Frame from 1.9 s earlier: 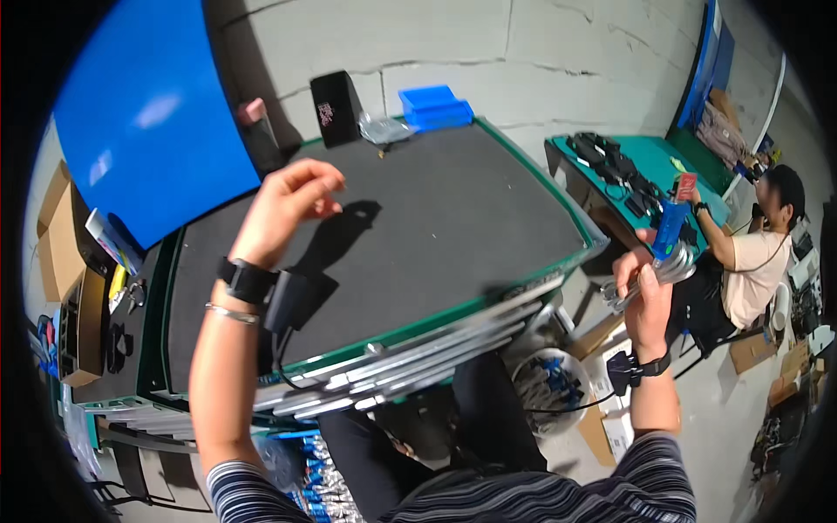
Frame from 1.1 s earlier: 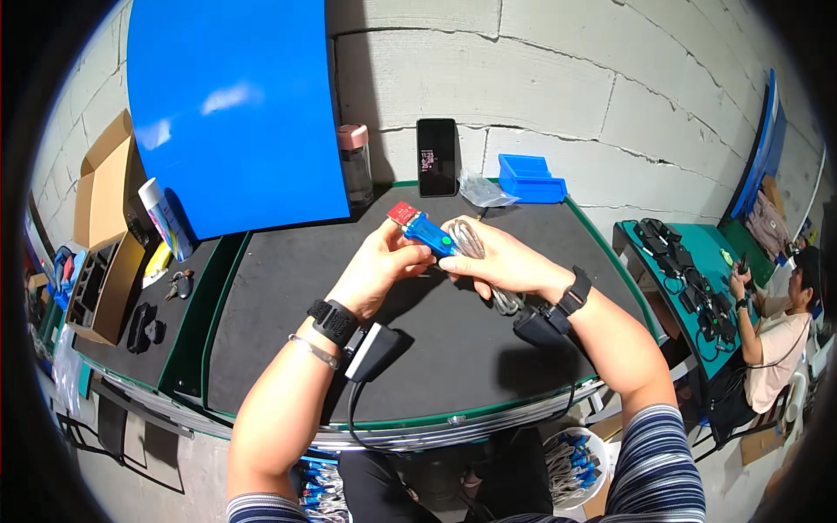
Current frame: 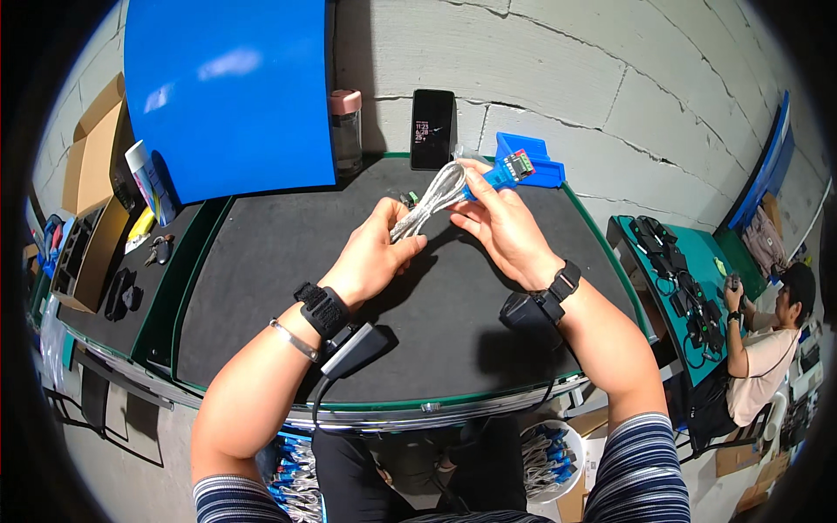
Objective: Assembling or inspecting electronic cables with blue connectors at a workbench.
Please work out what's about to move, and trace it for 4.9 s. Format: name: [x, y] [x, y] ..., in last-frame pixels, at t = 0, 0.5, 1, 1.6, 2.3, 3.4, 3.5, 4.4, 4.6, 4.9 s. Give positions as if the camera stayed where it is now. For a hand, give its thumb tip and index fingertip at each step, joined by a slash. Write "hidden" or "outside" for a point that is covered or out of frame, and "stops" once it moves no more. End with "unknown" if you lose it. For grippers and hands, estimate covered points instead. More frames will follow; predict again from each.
bundled silver cable with blue connector: [451, 192] [462, 187] [462, 202] [461, 227] [452, 217] [448, 224] stops
small red terminal adapter board: [519, 165] [533, 161] [528, 157] [509, 155] [500, 158] [413, 215] [412, 218] [408, 232] [403, 225] [405, 224]
left hand: [424, 240]/[410, 232] [432, 220]/[433, 242] [451, 260]/[447, 263] [462, 328]/[459, 302] [457, 303]/[454, 289] [428, 238]/[419, 203] [429, 240]/[419, 204] [424, 252]/[411, 219] [422, 249]/[412, 216] [419, 246]/[411, 211]
right hand: [474, 172]/[455, 169] [477, 170]/[461, 168] [484, 165]/[467, 183] [481, 171]/[452, 191] [463, 178]/[438, 193] [462, 233]/[450, 202] [462, 234]/[449, 202] [462, 225]/[446, 214] [463, 227]/[443, 212] [464, 234]/[442, 213]

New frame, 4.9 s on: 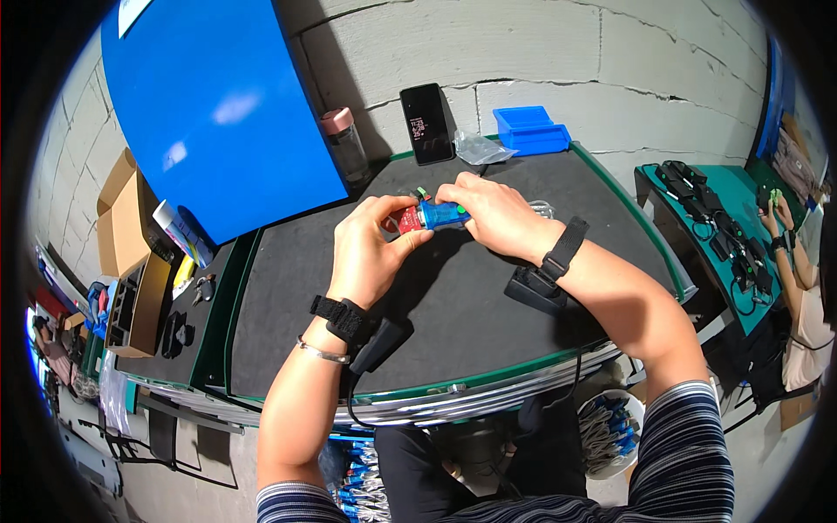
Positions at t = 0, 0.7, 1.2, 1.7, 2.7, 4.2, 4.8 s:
bundled silver cable with blue connector: [447, 214] [445, 231] [448, 215] [447, 215] [468, 189] [454, 210] [465, 214]
small red terminal adapter board: [408, 220] [407, 233] [408, 219] [409, 217] [374, 196] [416, 214] [481, 118]
left hand: [425, 237]/[411, 206] [424, 253]/[412, 219] [428, 242]/[413, 209] [424, 234]/[410, 204] [398, 209]/[386, 178] [434, 234]/[416, 187] [477, 288]/[471, 277]
right hand: [472, 217]/[445, 202] [447, 245]/[443, 223] [450, 234]/[443, 213] [448, 231]/[444, 212] [447, 205]/[453, 184] [452, 215]/[448, 198] [469, 143]/[431, 178]

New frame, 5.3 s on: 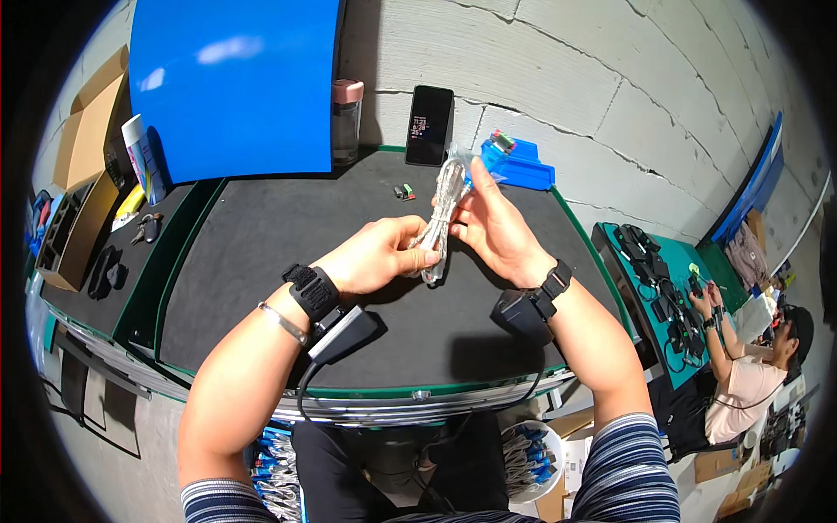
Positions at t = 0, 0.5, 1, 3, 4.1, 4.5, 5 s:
bundled silver cable with blue connector: [447, 203] [451, 200] [450, 194] [438, 210] [430, 219] [445, 198] [449, 200]
small red terminal adapter board: [502, 143] [508, 138] [516, 154] [511, 155] [490, 141] [529, 155] [531, 154]
left hand: [440, 259]/[432, 257] [447, 238]/[448, 246] [433, 246]/[425, 227] [406, 195]/[419, 207] [407, 188]/[408, 195] [438, 263]/[429, 230] [436, 256]/[437, 239]
right hand: [478, 162]/[443, 184] [470, 174]/[440, 174] [468, 175]/[442, 174] [448, 188]/[435, 180] [433, 205]/[415, 213] [466, 176]/[442, 177] [467, 175]/[443, 180]

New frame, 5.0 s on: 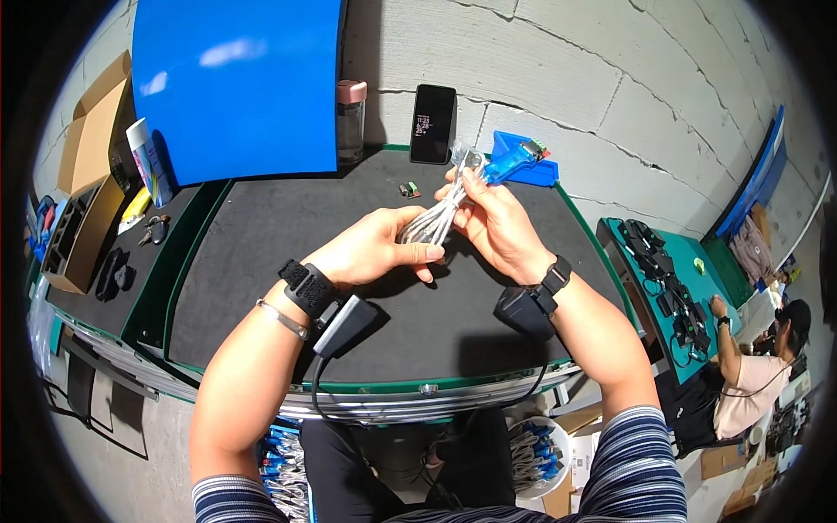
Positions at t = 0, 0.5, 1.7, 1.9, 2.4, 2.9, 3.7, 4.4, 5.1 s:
bundled silver cable with blue connector: [454, 196] [449, 201] [437, 204] [437, 208] [428, 200] [414, 201] [202, 483] outside outside
small red terminal adapter board: [534, 150] [530, 139] [493, 130] [503, 136] [486, 149] [474, 150] [180, 448] outside outside
left hand: [442, 252]/[443, 235] [444, 255]/[435, 241] [446, 280]/[442, 259] [444, 259]/[432, 254] [431, 236]/[426, 243] [420, 239]/[399, 245] [222, 498]/[228, 503] outside outside
right hand: [471, 172]/[448, 177] [456, 181]/[443, 192] [449, 190]/[424, 177] [456, 186]/[430, 171] [442, 189]/[443, 163] [429, 196]/[431, 204] [437, 239]/[429, 229] [487, 197]/[477, 197] [490, 188]/[478, 183]

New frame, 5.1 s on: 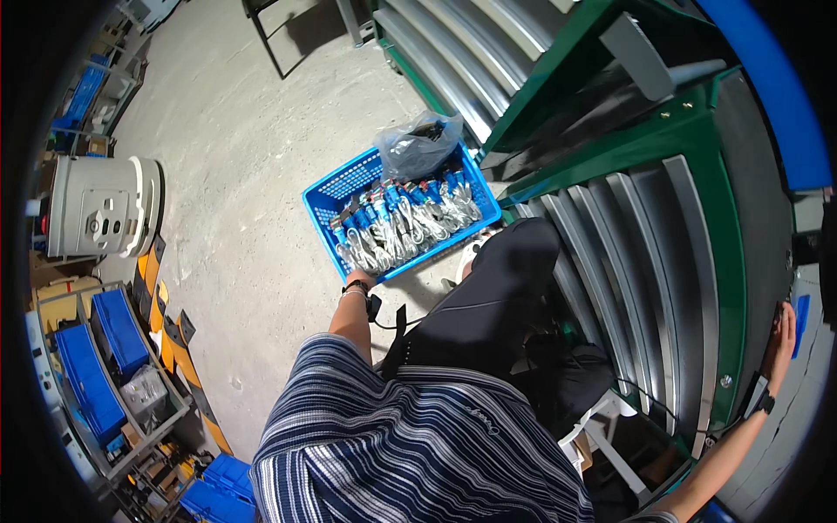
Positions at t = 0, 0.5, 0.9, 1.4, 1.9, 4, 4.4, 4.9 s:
bundled silver cable with blue connector and black board: hidden hidden hidden hidden [599, 432] [798, 290] [799, 294] [811, 292]
left hand: [371, 276]/[365, 276] [386, 252]/[388, 250] [386, 229]/[392, 226] [562, 212]/[568, 203] [808, 292]/[811, 276] [814, 268]/[805, 256] [797, 287]/[799, 265] [807, 323]/[807, 302]
right hand: [786, 318]/[786, 303] [755, 451]/[762, 428] [572, 448]/[565, 447] [537, 376]/[537, 376] [594, 429]/[593, 424] [789, 318]/[779, 312] [787, 319]/[795, 320] [793, 320]/[794, 309]

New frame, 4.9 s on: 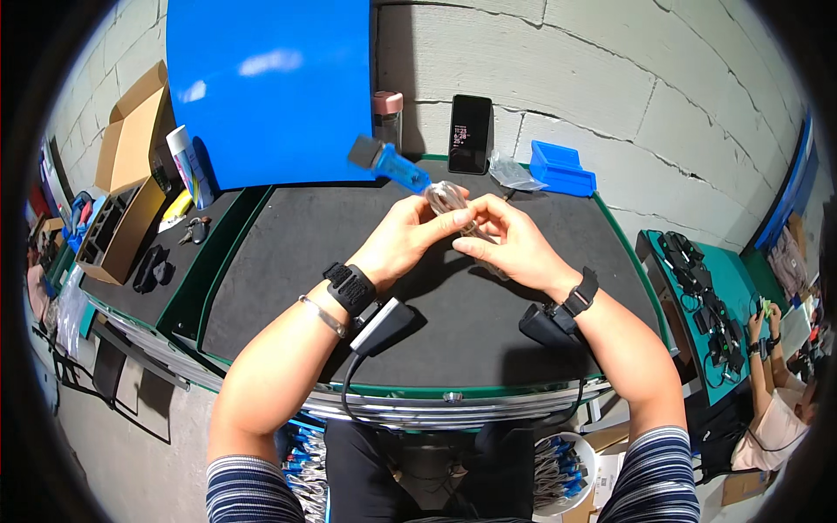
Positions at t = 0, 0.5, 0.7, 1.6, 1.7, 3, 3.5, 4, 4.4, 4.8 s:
bundled silver cable with blue connector and black board: [441, 196] [454, 204] [466, 221] [472, 216] [474, 217] [477, 205] [481, 209] [516, 188] [500, 206] [476, 240]
left hand: [466, 213]/[467, 195] [465, 222]/[456, 210] [473, 252]/[464, 231] [448, 251]/[446, 237] [452, 246]/[449, 237] [456, 225]/[451, 233] [459, 223]/[460, 228] [467, 217]/[452, 167] [473, 248]/[472, 207] [456, 255]/[455, 217]
right hand: [460, 241]/[464, 225] [509, 180]/[477, 192] [501, 184]/[480, 190] [546, 164]/[520, 168] [548, 165]/[523, 164] [537, 163]/[497, 181] [486, 199]/[476, 187] [527, 193]/[521, 164] [527, 204]/[504, 185] [470, 257]/[470, 227]

